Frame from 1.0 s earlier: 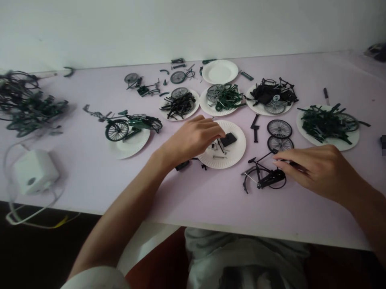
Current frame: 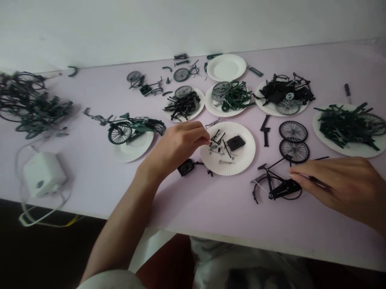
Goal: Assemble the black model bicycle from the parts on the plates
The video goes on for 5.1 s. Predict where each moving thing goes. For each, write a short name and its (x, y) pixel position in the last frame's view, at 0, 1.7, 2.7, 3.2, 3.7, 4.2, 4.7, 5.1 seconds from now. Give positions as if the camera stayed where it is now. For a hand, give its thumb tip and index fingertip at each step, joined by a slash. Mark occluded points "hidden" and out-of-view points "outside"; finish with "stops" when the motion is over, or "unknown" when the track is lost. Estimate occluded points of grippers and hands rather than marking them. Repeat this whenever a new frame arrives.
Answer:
small black-handled screwdriver: (316, 181) (298, 211) (310, 198) (312, 196) (301, 205) (301, 211) (302, 218) (311, 216)
left hand: (210, 138)/(209, 143) (259, 186)/(255, 187) (218, 149)/(228, 144) (241, 168)/(247, 168) (257, 188)/(270, 188) (259, 192)/(273, 197) (258, 192)/(276, 195) (265, 200)/(276, 200)
right hand: (296, 175)/(295, 177) (280, 198)/(282, 206) (296, 184)/(277, 180) (297, 182)/(286, 185) (290, 188)/(274, 188) (290, 192)/(274, 190) (290, 201)/(267, 196) (279, 202)/(275, 204)

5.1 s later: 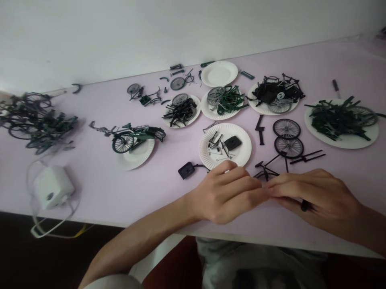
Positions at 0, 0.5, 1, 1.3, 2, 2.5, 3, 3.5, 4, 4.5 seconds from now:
black model bicycle frame: (271, 169) (271, 169) (271, 169) (271, 169) (273, 179) (275, 176) (274, 176) (272, 175) (267, 181) (269, 182)
small black-handled screwdriver: (303, 206) (309, 182) (315, 183) (310, 185) (314, 186) (314, 168) (300, 167) (294, 163) (292, 168) (295, 166)
thin silver wire stay: hidden (266, 170) (267, 173) (263, 178) (282, 188) (278, 163) (268, 162) (266, 161) (264, 163) (268, 164)
left hand: (259, 194)/(270, 193) (251, 181)/(259, 181) (254, 177)/(256, 173) (257, 180)/(255, 177) (266, 197)/(259, 183) (256, 178)/(258, 183) (254, 176)/(256, 171) (250, 175)/(256, 169) (250, 173)/(260, 170) (254, 182)/(254, 176)
right hand: (274, 195)/(269, 197) (283, 173)/(283, 179) (285, 170)/(279, 174) (278, 174)/(275, 179) (284, 173)/(273, 177) (285, 160)/(279, 161) (277, 161)/(273, 163) (274, 160)/(269, 162) stops

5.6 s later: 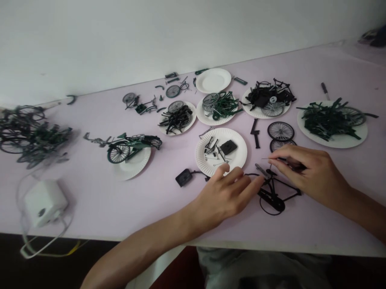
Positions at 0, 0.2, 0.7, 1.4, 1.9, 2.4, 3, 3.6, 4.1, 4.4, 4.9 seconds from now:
black model bicycle frame: (273, 193) (271, 192) (268, 190) (251, 180) (253, 179) (252, 179) (255, 180) (261, 195) stops
small black-handled screwdriver: (291, 165) (290, 164) (290, 166) (299, 168) (305, 175) (306, 201) (330, 169) (347, 156) (365, 161) (351, 158) (328, 165)
thin silver wire stay: (270, 165) (270, 165) (269, 166) (273, 165) (270, 169) (263, 186) (282, 159) (292, 147) (298, 147) (293, 157) (281, 169)
left hand: (247, 185)/(262, 177) (247, 185)/(259, 176) (243, 183)/(254, 178) (215, 165)/(228, 164) (234, 167)/(239, 151) (262, 181)/(246, 160) (247, 175)/(253, 169) (267, 156)/(273, 149) (258, 145)/(265, 150) (266, 162)/(267, 160) (277, 175)/(277, 167)
right hand: (272, 161)/(270, 162) (272, 162)/(271, 163) (273, 162)/(271, 164) (276, 162)/(272, 164) (275, 166)/(272, 169) (273, 181)/(266, 191) (287, 159)/(285, 158) (300, 144)/(292, 144) (304, 142)/(300, 144) (292, 149)/(291, 149) (283, 157)/(280, 155)

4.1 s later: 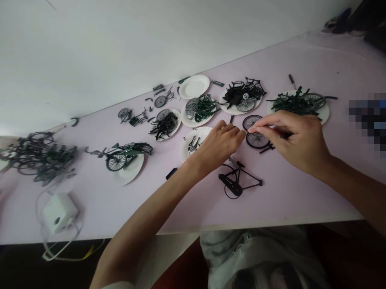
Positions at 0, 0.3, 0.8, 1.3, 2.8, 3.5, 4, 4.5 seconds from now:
small black-handled screwdriver: (282, 135) (274, 134) (265, 143) (265, 146) (254, 156) (240, 147) stops
thin silver wire stay: (251, 133) (248, 142) (239, 154) (240, 156) (229, 166) (227, 155) (228, 167) (233, 175)
left hand: (231, 138)/(239, 141) (227, 150)/(227, 148) (235, 159)/(233, 152) (238, 159)/(238, 156) (229, 162)/(235, 160) (224, 156)/(229, 155) (226, 158)/(230, 154) (222, 156)/(223, 148)
right hand: (254, 128)/(252, 131) (246, 136)/(245, 136) (241, 144)/(241, 142) (239, 149)/(240, 147) (231, 162)/(243, 155) (233, 163)/(227, 151) (236, 164)/(235, 163) (235, 169)/(233, 171)

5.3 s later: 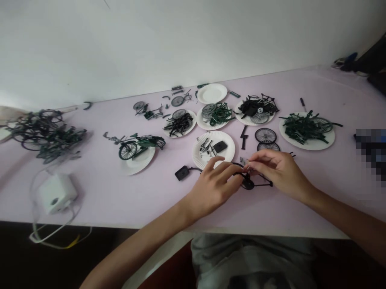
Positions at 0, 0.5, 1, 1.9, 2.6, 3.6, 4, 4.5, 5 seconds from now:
black model bicycle frame: (249, 181) (255, 191) (249, 185) (247, 195) (256, 195) (256, 191) (258, 193) (258, 195) (257, 189)
left hand: (236, 178)/(240, 180) (247, 182)/(247, 174) (238, 179)/(242, 175) (236, 179)/(235, 186) (243, 185)/(245, 186) (243, 181)/(245, 183) (242, 183)/(245, 188) (245, 181)/(244, 179) (244, 176)/(244, 174)
right hand: (247, 162)/(247, 164) (250, 159)/(251, 161) (247, 167)/(247, 170) (245, 175)/(243, 176) (244, 176)/(245, 177) (245, 175)/(246, 173) (245, 176)/(246, 175) (244, 175)/(247, 174) (243, 171)/(243, 171)

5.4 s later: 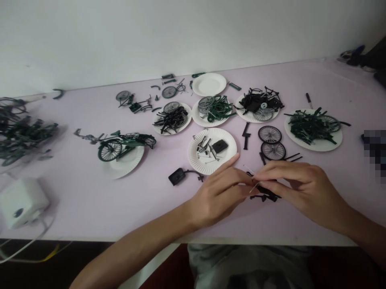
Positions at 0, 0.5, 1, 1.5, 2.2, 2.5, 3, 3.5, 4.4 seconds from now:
black model bicycle frame: (264, 192) (261, 188) (254, 174) (253, 170) (254, 169) (256, 169) (256, 167) (256, 165) (255, 168)
thin silver wire stay: (254, 187) (251, 188) (254, 190) (249, 185) stops
left hand: (248, 194)/(257, 196) (251, 184)/(245, 183) (242, 179)/(242, 166) (240, 170)/(240, 172) (239, 173)/(243, 172) (242, 174)/(245, 173) (242, 175)/(250, 169) (242, 177)/(246, 174) (243, 174)/(240, 176)
right hand: (259, 181)/(252, 183) (257, 183)/(253, 185) (259, 188)/(252, 191) (258, 182)/(251, 185) (259, 185)/(252, 188) (259, 183)/(252, 186) (261, 184)/(255, 186) stops

